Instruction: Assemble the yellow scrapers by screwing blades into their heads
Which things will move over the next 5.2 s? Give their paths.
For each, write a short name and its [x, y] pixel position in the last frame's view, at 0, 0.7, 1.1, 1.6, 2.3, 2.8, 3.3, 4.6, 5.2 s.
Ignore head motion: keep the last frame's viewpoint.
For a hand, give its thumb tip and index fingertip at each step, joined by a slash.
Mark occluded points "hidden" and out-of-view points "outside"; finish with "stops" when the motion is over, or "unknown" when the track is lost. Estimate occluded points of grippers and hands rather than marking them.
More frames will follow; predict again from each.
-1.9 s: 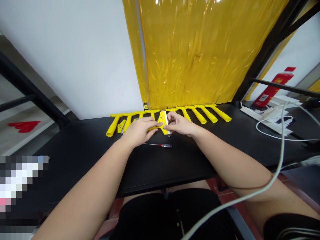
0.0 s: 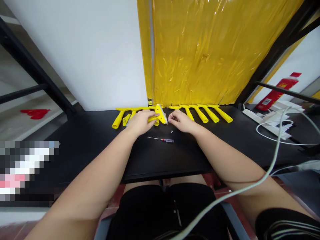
yellow scraper with blade: [152, 117] [156, 117] [157, 121] [158, 121] [148, 121] [150, 123] [153, 125] [145, 122] [145, 122]
small screwdriver: [163, 140] [163, 140] [163, 140] [163, 140] [163, 140] [163, 140] [163, 140] [174, 110] [174, 110]
tiny metal screw: [173, 131] [173, 131] [173, 131] [173, 131] [171, 131] [171, 113] [169, 114] hidden hidden
left hand: [156, 120]/[159, 116] [159, 121]/[162, 116] [161, 123]/[165, 119] [161, 124]/[168, 124] [156, 111]/[150, 107] [158, 114]/[153, 109] [163, 116]/[157, 111] [152, 112]/[146, 108] [152, 111]/[146, 107]
right hand: [169, 121]/[169, 122] [163, 120]/[169, 116] [165, 117]/[168, 115] [165, 118]/[169, 117] [174, 132]/[170, 132] [169, 116]/[170, 114] [168, 115]/[169, 114] [176, 113]/[179, 112] [175, 113]/[179, 113]

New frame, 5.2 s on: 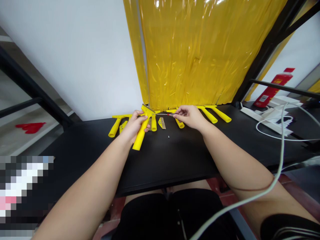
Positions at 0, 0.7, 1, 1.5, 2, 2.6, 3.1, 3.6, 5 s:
small screwdriver: [171, 114] [171, 114] [171, 115] [173, 113] [173, 114] [173, 117] [173, 114] [171, 117] [168, 134]
right hand: [172, 117]/[176, 116] [172, 117]/[176, 117] [172, 117]/[176, 116] [172, 113]/[174, 114] [171, 115]/[173, 117] [172, 113]/[173, 119] [170, 115]/[172, 117] [168, 113]/[172, 121] [169, 137]/[169, 138]

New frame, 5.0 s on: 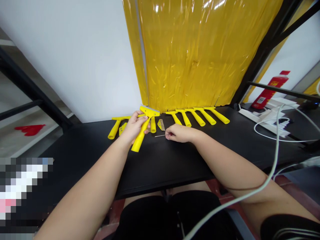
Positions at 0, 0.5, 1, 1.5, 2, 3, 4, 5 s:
yellow scraper with blade: [142, 131] [150, 138] [152, 140] [144, 135] [145, 135] [143, 133] [144, 134] [142, 132]
small screwdriver: [167, 135] [169, 118] [170, 118] [169, 122] [168, 121] [170, 116] [169, 117] [168, 119]
left hand: [149, 118]/[144, 115] [161, 128]/[157, 125] [165, 129]/[160, 126] [153, 121]/[149, 119] [154, 122]/[151, 119] [150, 119]/[148, 116] stops
right hand: [168, 139]/[168, 140] [164, 124]/[165, 122] [163, 125]/[168, 121] [167, 124]/[166, 123] [167, 124]/[165, 123] [166, 116]/[168, 118] [168, 115]/[170, 122] [164, 116]/[172, 124]

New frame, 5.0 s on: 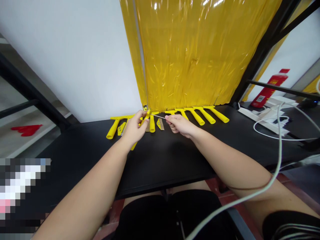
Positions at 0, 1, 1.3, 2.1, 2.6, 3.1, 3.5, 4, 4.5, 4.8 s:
yellow scraper with blade: [141, 131] [147, 127] [151, 126] [162, 121] stops
yellow scraper handle: [152, 123] [152, 123] [152, 123] [152, 123] [152, 123] [152, 123] [152, 123] [150, 121] [137, 113] [141, 104]
small screwdriver: [167, 119] [162, 140] stops
left hand: [149, 121]/[148, 115] [146, 115]/[145, 117] [148, 118]/[146, 119] [153, 129]/[157, 126] [154, 130]/[157, 128] [155, 130]/[157, 126] [157, 130]/[156, 126] [154, 126]/[153, 122] [140, 113]/[139, 111] [135, 109]/[132, 109]
right hand: [163, 115]/[171, 123] [154, 148]/[145, 136] [157, 143]/[151, 133] [163, 128]/[160, 122] [165, 129]/[162, 124] [165, 130]/[163, 124] [160, 131]/[160, 129] [160, 131]/[160, 131] [160, 132]/[163, 134] [160, 137]/[166, 136]

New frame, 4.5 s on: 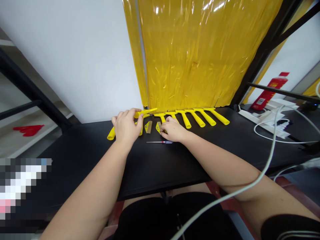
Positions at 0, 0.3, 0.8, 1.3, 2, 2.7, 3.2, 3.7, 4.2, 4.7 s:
yellow scraper handle: [138, 115] [143, 106] [151, 108] [155, 113] [147, 125] [149, 125] [151, 127] [149, 126] [150, 127] [150, 129]
metal scraper blade: hidden hidden hidden hidden [167, 136] [172, 125] [173, 122] [173, 122] [173, 122] [177, 118]
yellow blade clamp plate: [158, 127] [160, 132] [164, 141] [168, 142] [172, 143] stops
left hand: [141, 115]/[140, 112] [136, 111]/[133, 111] [144, 118]/[138, 118] [151, 126]/[149, 120] [155, 127]/[152, 124] [153, 127]/[150, 126] [155, 130]/[154, 125] [155, 128]/[153, 125] [155, 128]/[156, 125] [155, 131]/[155, 128]
right hand: [161, 133]/[163, 136] [161, 139]/[167, 138] [170, 145]/[171, 144] [169, 142]/[168, 143] [174, 139]/[169, 137] [170, 123]/[172, 122] [169, 119]/[172, 119] [169, 118]/[172, 119] [169, 119]/[173, 117] [173, 115]/[176, 112]

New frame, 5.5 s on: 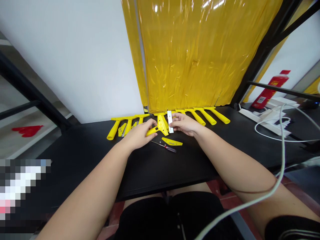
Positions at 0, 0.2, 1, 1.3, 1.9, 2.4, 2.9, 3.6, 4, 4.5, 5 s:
yellow scraper handle: [152, 131] [152, 131] [154, 133] [154, 133] [155, 135] [149, 132] [149, 132] [151, 133] [155, 135] stops
metal scraper blade: [170, 122] [170, 123] [169, 127] [169, 128] [169, 128] [160, 124] [161, 125] [162, 127] [167, 131] [172, 135] [171, 133]
yellow blade clamp plate: [172, 142] [172, 142] [172, 142] [172, 142] [172, 142] [170, 142] [169, 141] [174, 126] [172, 127] [169, 133] [167, 132]
left hand: [157, 134]/[157, 127] [157, 134]/[157, 127] [158, 136]/[159, 129] [159, 137]/[161, 130] [159, 136]/[168, 131] [151, 134]/[159, 125] [152, 134]/[160, 127] [154, 136]/[162, 128] [158, 139]/[164, 128] [160, 140]/[168, 134] [159, 138]/[165, 133]
right hand: [169, 127]/[169, 119] [168, 128]/[168, 121] [166, 128]/[169, 123] [165, 129]/[168, 124] [165, 126]/[169, 127] [178, 148]/[174, 141] [181, 144]/[175, 140] [173, 121]/[171, 115] [168, 122]/[173, 117] [167, 126]/[170, 123] [166, 127]/[169, 124]

